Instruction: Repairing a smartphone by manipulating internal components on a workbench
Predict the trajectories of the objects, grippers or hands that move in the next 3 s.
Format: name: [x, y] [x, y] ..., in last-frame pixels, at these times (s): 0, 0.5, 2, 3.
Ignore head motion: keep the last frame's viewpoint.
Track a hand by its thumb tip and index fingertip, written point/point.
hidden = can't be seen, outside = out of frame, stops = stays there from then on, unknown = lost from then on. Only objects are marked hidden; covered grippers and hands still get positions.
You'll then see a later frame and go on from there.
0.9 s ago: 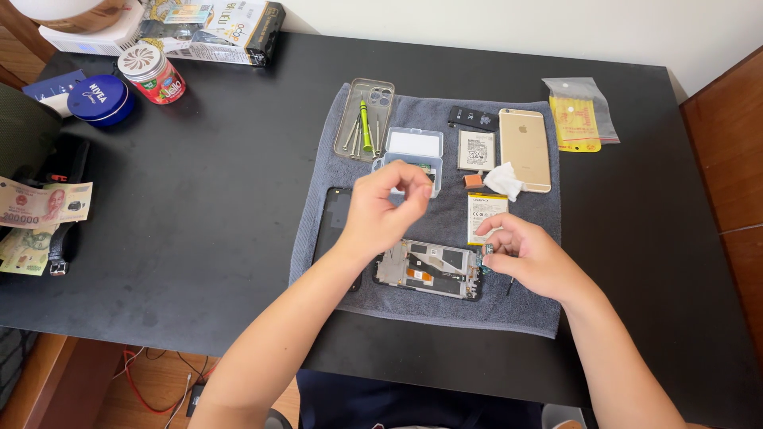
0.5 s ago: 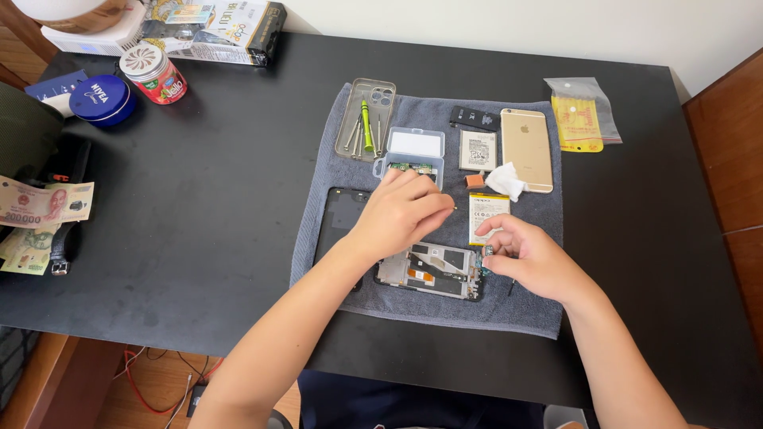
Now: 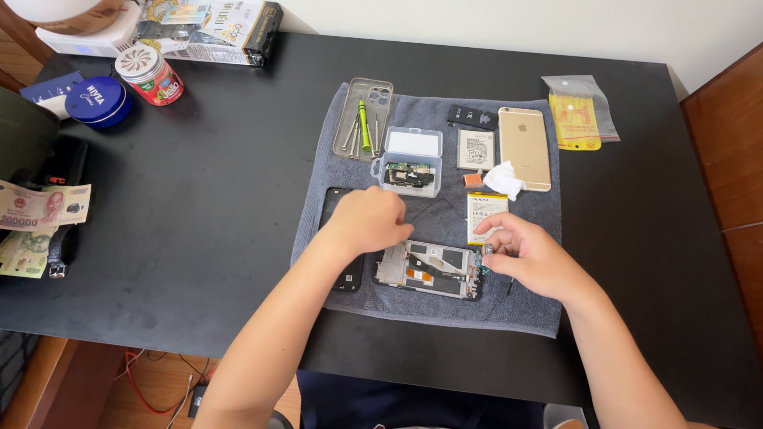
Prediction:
small blue circuit board: [486, 256] [488, 253] [473, 241] [423, 221]
left hand: [408, 227]/[394, 231] [402, 208]/[399, 213] [464, 267]/[458, 227] [421, 227]/[422, 210]
right hand: [491, 262]/[476, 232] [492, 261]/[477, 231] [479, 248]/[488, 238] [484, 238]/[483, 229]

